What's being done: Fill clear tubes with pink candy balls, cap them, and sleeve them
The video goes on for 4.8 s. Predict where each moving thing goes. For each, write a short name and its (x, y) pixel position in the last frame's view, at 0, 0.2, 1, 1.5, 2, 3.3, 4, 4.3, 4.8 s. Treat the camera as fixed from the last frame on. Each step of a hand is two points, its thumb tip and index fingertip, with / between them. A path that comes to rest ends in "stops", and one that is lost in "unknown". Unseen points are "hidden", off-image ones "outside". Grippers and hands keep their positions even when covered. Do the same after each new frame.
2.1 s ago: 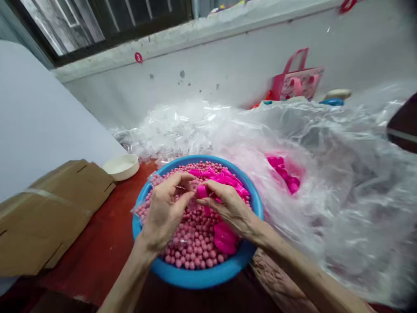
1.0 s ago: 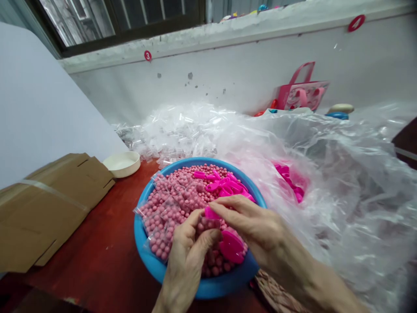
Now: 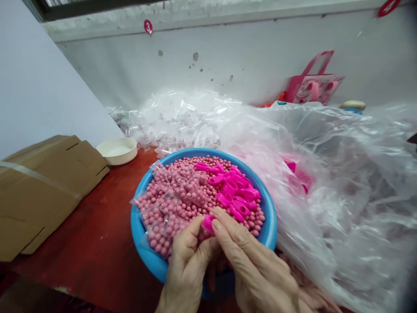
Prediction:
clear tube of pink candy balls: (205, 237) (212, 236) (217, 242) (221, 246) (219, 265) (208, 238) (215, 236) stops
magenta flip-top cap: (208, 223) (215, 219) (217, 235) (224, 224) (217, 234) (205, 258) (212, 258) stops
magenta flip-top cap: hidden hidden hidden hidden hidden hidden (232, 206) (236, 205) (234, 193)
left hand: (226, 232)/(227, 240) (218, 225)/(219, 209) (218, 250)/(211, 217) (221, 233)/(214, 198) (227, 240)/(231, 228) (182, 232)/(187, 230) (203, 216)/(198, 197) (203, 216)/(201, 195) (210, 227)/(205, 207)
right hand: (230, 254)/(215, 225) (228, 247)/(234, 198) (199, 269)/(206, 201) (216, 252)/(220, 219) (234, 247)/(224, 243) (226, 257)/(213, 255) (239, 208)/(234, 211) (235, 208)/(229, 201) (237, 195)/(231, 190)

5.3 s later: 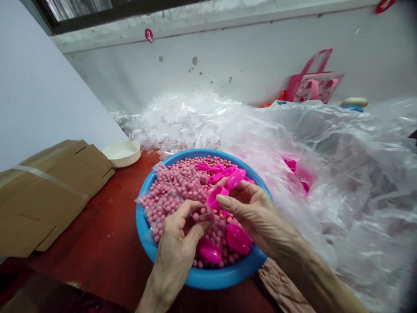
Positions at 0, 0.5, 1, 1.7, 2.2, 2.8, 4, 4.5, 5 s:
clear tube of pink candy balls: (201, 217) (203, 218) (196, 222) (194, 219) (188, 221) (203, 221) hidden hidden (194, 237)
magenta flip-top cap: (220, 195) (213, 192) (202, 208) (198, 196) (203, 204) (214, 209) hidden hidden (202, 224)
left hand: (211, 217)/(210, 213) (210, 221)/(214, 211) (208, 221)/(216, 215) (203, 215)/(205, 208) (207, 217)/(203, 206) (213, 224)/(208, 208) unknown
right hand: (218, 199)/(224, 191) (219, 208)/(210, 209) (231, 229)/(210, 198) (198, 202)/(206, 214) (218, 205)/(203, 198) (233, 219)/(212, 205) unknown

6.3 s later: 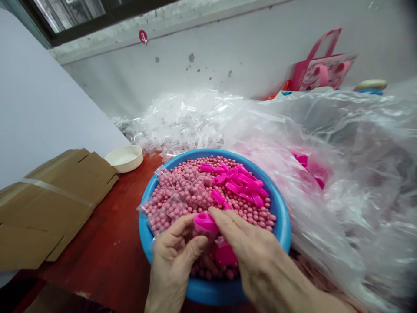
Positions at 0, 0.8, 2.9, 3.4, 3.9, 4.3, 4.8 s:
clear tube of pink candy balls: (203, 242) (200, 247) (195, 250) (207, 270) (198, 259) (195, 261) (202, 263)
magenta flip-top cap: (205, 223) (205, 223) (194, 219) (206, 236) (198, 227) (209, 265) (217, 277)
left hand: (210, 234)/(209, 220) (203, 225)/(209, 227) (194, 225)/(196, 204) (209, 239)/(213, 227) (198, 233)/(197, 211) (198, 270)/(210, 248) (185, 259)/(208, 247)

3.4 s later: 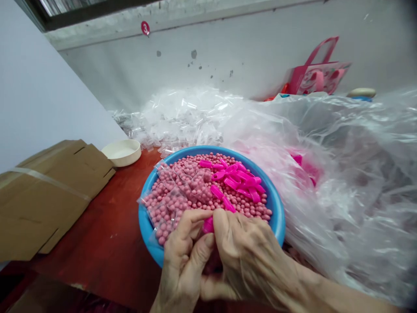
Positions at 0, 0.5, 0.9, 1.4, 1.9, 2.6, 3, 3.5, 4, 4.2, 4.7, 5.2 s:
clear tube of pink candy balls: (212, 254) (203, 244) (196, 249) (204, 250) (215, 248) stops
magenta flip-top cap: (209, 224) (202, 218) (212, 255) (221, 265) stops
clear tube of pink candy balls: hidden hidden hidden hidden hidden (219, 191) (222, 193) (219, 191) (230, 205) (231, 220) (227, 216) (222, 220)
magenta flip-top cap: hidden hidden hidden (225, 183) (232, 185) (242, 181) (240, 182) (239, 186) (239, 192) (234, 202) (228, 196) (221, 198)
left hand: (211, 228)/(215, 217) (201, 223)/(199, 202) (198, 259)/(211, 238) (186, 249)/(209, 236) (205, 193)/(210, 200) (223, 195)/(225, 199) (219, 202)/(224, 203) (214, 200)/(217, 202) (232, 208)/(230, 211) (237, 211)/(239, 211) (232, 203)/(227, 188) (225, 204)/(222, 191)

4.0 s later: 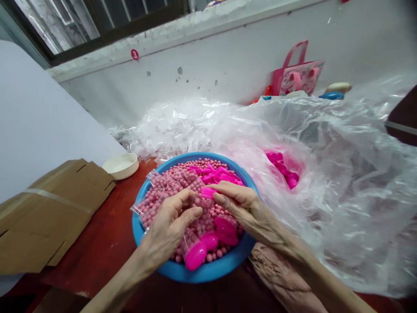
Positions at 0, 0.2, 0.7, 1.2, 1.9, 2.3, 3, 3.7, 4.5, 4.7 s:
clear tube of pink candy balls: (201, 204) (201, 217) (200, 215) (197, 218) (193, 227) (192, 221) (198, 236) (171, 246) (177, 241) (177, 241)
magenta flip-top cap: (208, 192) (204, 201) (202, 197) (196, 200) (193, 205) (195, 201) (196, 215) (180, 232) (189, 242) (189, 242)
left hand: (205, 207)/(204, 210) (208, 209)/(210, 209) (204, 202)/(201, 190) (200, 204)/(198, 193) (195, 205)/(195, 199) (193, 203)/(195, 194) (198, 213)/(204, 211) (178, 237)/(181, 228) (173, 235)/(178, 219) (173, 207)/(176, 196)
right hand: (215, 197)/(202, 195) (220, 203)/(199, 193) (201, 223)/(200, 200) (193, 219)/(198, 211) (183, 229)/(197, 218) (208, 192)/(213, 188) (205, 230)/(207, 231) (223, 197)/(224, 193) (201, 188)/(204, 193) (201, 185)/(204, 191)

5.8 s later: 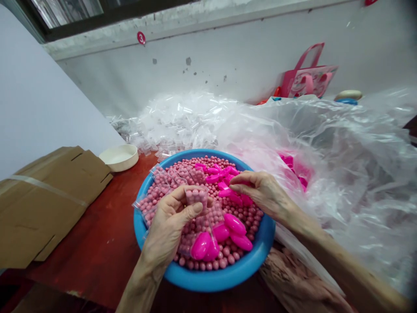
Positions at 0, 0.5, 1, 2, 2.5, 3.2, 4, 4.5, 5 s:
clear tube of pink candy balls: (196, 201) (200, 204) (204, 207) (194, 205) (196, 204) (197, 205) (194, 210) (187, 208) (189, 209)
magenta flip-top cap: (227, 189) (204, 185) (215, 179) (198, 191) (200, 190) (202, 190) (203, 195) (198, 191) (201, 188)
left hand: (205, 200)/(203, 190) (211, 204)/(212, 194) (212, 208)/(210, 207) (209, 209)/(209, 192) (212, 211)/(212, 189) (210, 216)/(212, 191) (198, 199)/(199, 183) (192, 195)/(192, 181) (196, 197)/(192, 174)
right hand: (231, 184)/(230, 187) (213, 181)/(214, 193) (213, 174)/(215, 179) (201, 186)/(208, 181) (204, 184)/(207, 183) (205, 183)/(207, 188) (193, 223)/(205, 201) (192, 219)/(199, 196) (199, 213)/(201, 196)

